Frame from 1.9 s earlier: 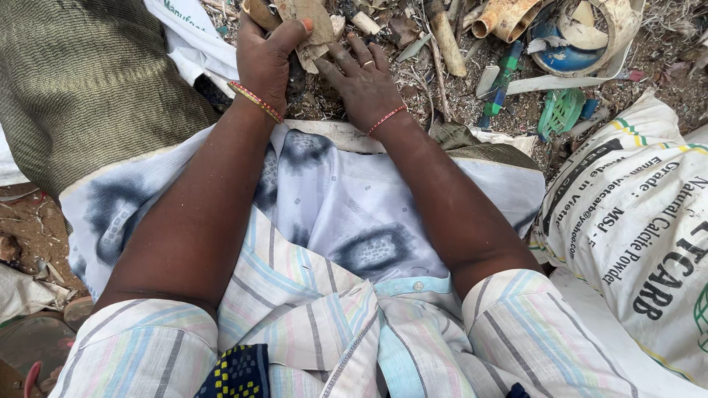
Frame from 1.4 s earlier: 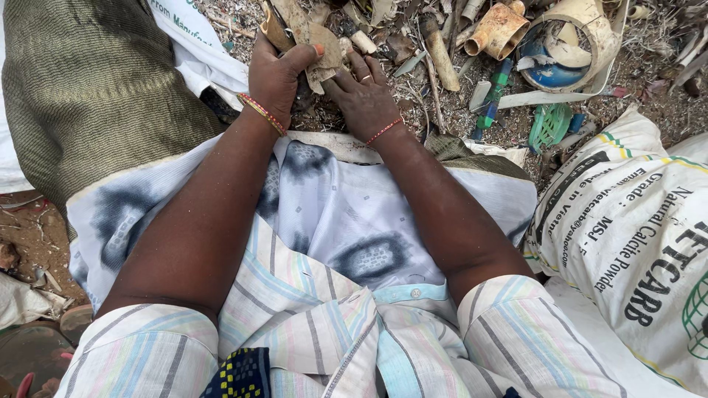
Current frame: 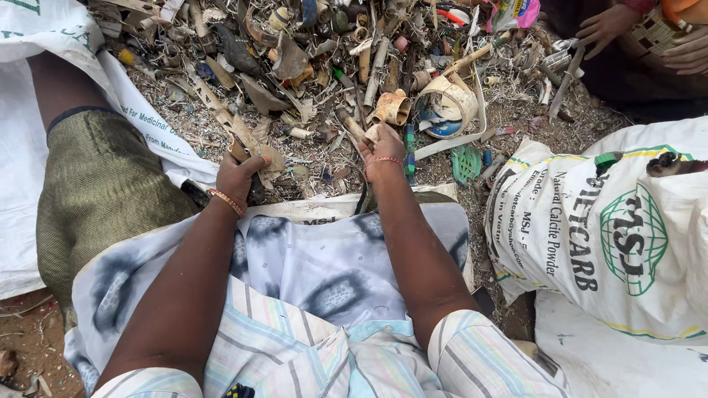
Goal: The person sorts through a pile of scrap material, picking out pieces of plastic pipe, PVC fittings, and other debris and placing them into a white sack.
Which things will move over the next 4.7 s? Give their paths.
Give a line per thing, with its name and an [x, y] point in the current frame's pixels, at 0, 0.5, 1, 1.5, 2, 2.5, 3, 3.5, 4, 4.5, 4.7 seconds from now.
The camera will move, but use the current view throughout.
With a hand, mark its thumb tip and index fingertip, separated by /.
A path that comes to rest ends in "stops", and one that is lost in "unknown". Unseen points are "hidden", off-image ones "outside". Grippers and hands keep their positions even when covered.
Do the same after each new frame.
bunch of flat beige plastic scraps: [257, 153] [251, 151] [257, 147] [255, 144] [258, 142] [260, 136] [261, 140] [265, 146] [262, 142] [254, 141] [255, 149]
dirty beige pipe length: [351, 125] [351, 125] [351, 125] [351, 125] [351, 125] [351, 125] [350, 122] [328, 138] [288, 140] [278, 135] [277, 138]
tan stone-like lump: [373, 134] [35, 126] [35, 126] [35, 126] [35, 126] [35, 126] [35, 126] [35, 126] [35, 126] hidden hidden
short beige pipe offcut: hidden hidden hidden hidden [282, 154] [277, 156] [276, 156] [280, 162] [281, 160] [267, 157] [260, 164]
left hand: [265, 159]/[257, 148] [261, 156]/[257, 145] [263, 152]/[259, 145] [265, 151]/[259, 141] [269, 156]/[262, 147] [271, 155]/[269, 144] [272, 156]/[270, 145] [276, 161]/[274, 152] [271, 158]/[271, 145] [260, 156]/[260, 144] [256, 161]/[254, 146]
right hand: [377, 127]/[375, 121] [262, 164]/[259, 135] [305, 181]/[288, 164] [310, 165]/[308, 165] [291, 142]/[293, 145] [281, 147]/[288, 149] [342, 130]/[355, 119] [323, 151]/[339, 139] [293, 139]/[289, 122] [273, 141]/[279, 123] [264, 155]/[279, 131]

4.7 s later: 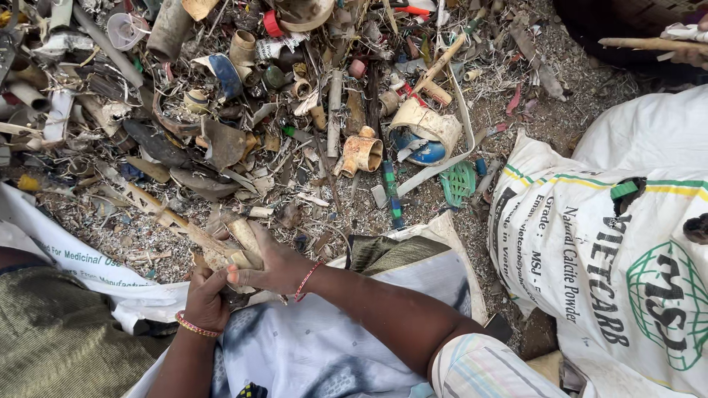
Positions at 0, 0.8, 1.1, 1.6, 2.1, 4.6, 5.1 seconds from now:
bunch of flat beige plastic scraps: [225, 256] [220, 253] [220, 254] [223, 250] [233, 247] outside hidden
white printed calcite sack: [608, 260] [608, 260] [608, 260] [608, 260] [608, 260] [608, 260] [619, 300]
left hand: [230, 266]/[225, 240] [226, 266]/[221, 246] [229, 266]/[223, 235] [231, 260]/[230, 243] [236, 255]/[236, 247] [683, 247]/[675, 242] [691, 267]/[667, 252]
right hand: [232, 281]/[246, 222] [238, 276]/[247, 226] [238, 279]/[247, 223] [239, 279]/[245, 230] [241, 279]/[254, 237] unknown

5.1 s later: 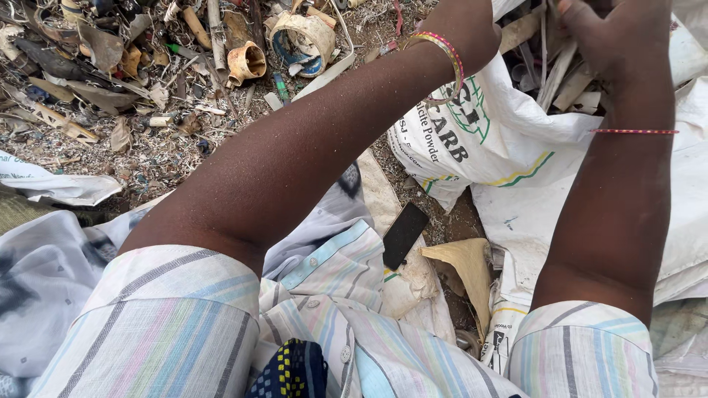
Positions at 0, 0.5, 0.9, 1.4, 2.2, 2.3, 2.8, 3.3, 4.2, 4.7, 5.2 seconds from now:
small white pipe stub: [159, 122] [159, 122] [159, 122] [159, 122] [159, 122] [159, 122] [159, 122] [151, 131] [136, 139] [136, 145] [136, 150]
white printed calcite sack: [492, 116] [486, 117] [478, 108] [467, 53] stops
left hand: [492, 30]/[479, 30] [480, 31]/[478, 17] [467, 60]/outside [141, 133]/[126, 120] [152, 150]/[146, 143] [154, 151]/[150, 144] [152, 147]/[152, 142] [157, 145]/[154, 141] [136, 141]/[143, 145] [126, 143]/[130, 146] [127, 140]/[138, 143]
right hand: [576, 15]/[582, 11] [568, 31]/outside [545, 38]/outside [427, 77]/[414, 14] [163, 144]/[149, 113] [175, 149]/[154, 117] [176, 138]/[173, 117] [190, 156]/[168, 138] [154, 153]/[139, 133] [166, 159]/[135, 141] [142, 157]/[133, 142]

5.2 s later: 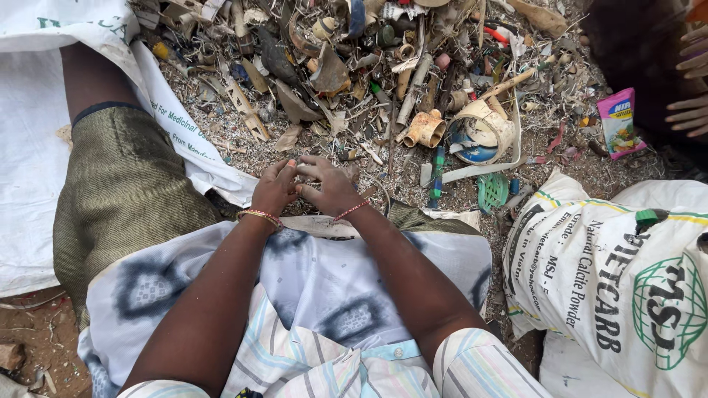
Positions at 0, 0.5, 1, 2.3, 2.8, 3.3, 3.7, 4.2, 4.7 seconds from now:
thin off-white pipe piece: hidden hidden hidden hidden hidden [372, 152] [299, 180] [299, 193] [289, 205]
left hand: [292, 162]/[289, 160] [287, 161]/[286, 163] [285, 157]/[284, 159] [294, 159]/[285, 155] [294, 160]/[285, 156] [306, 168]/[302, 167] [285, 153]/[287, 161] [294, 171]/[280, 152] [301, 166]/[295, 157]
right hand: [302, 190]/[300, 169] [372, 204]/[389, 186] [353, 156]/[363, 135] [379, 173]/[363, 158] [374, 120]/[380, 108] [373, 159]/[385, 149] [318, 140]/[317, 130] [323, 169]/[320, 155] [361, 171]/[369, 154]

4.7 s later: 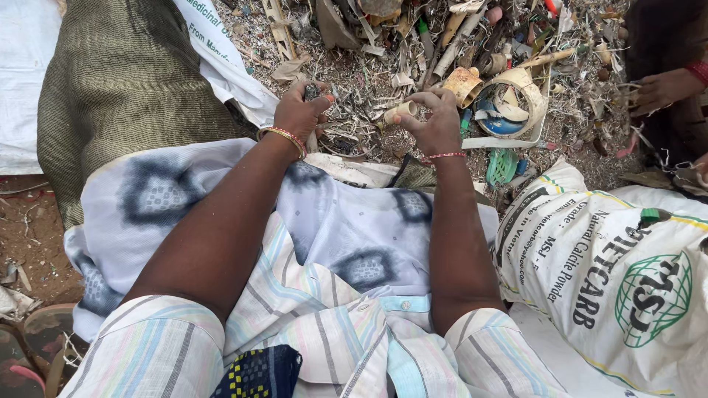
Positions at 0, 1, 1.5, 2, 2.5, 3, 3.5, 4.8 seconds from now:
small white pipe stub: hidden hidden [306, 89] [281, 78] [286, 81] [289, 81] stops
small cream PVC coupling: [399, 113] [336, 114] [325, 81] [297, 63] [301, 66] [304, 68] stops
left hand: [333, 98]/[325, 88] [343, 110]/[334, 101] [332, 81]/[318, 69] [304, 64]/[284, 57] [310, 70]/[291, 60] [315, 68]/[295, 56] [313, 72]/[294, 60] [315, 77]/[296, 63]
right hand: [395, 118]/[408, 100] [412, 114]/[411, 105] [353, 114]/[360, 96] [315, 129]/[322, 101] [397, 130]/[409, 104] [341, 147]/[340, 112] [381, 114]/[383, 90] [339, 151]/[319, 122]

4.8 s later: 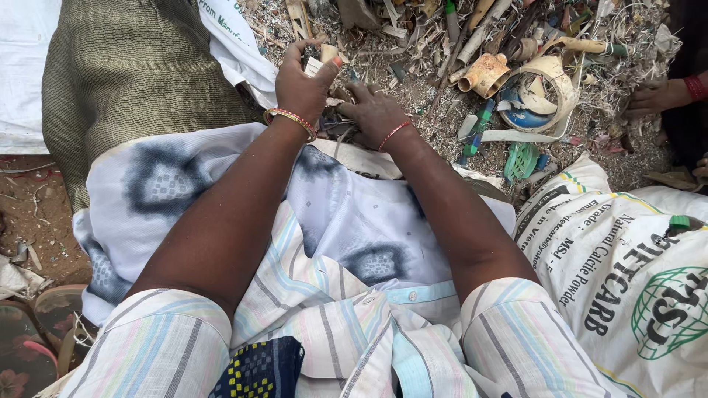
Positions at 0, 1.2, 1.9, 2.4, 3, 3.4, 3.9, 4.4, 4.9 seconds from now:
small cream PVC coupling: [330, 54] [335, 67] [334, 67] stops
thin brown stick: [448, 66] [448, 66] [448, 66] [448, 66] [448, 66] [426, 65] hidden hidden hidden
left hand: [338, 61]/[318, 45] [345, 71]/[328, 47] [339, 64]/[337, 62] [344, 73]/[328, 58] [345, 75]/[329, 59] stops
right hand: [356, 139]/[337, 108] [349, 107]/[342, 89] [362, 79]/[363, 74] [404, 68]/[398, 60] [438, 100]/[443, 89] [427, 106]/[424, 98] [330, 137]/[348, 91] [404, 122]/[410, 75] [382, 110]/[394, 94]

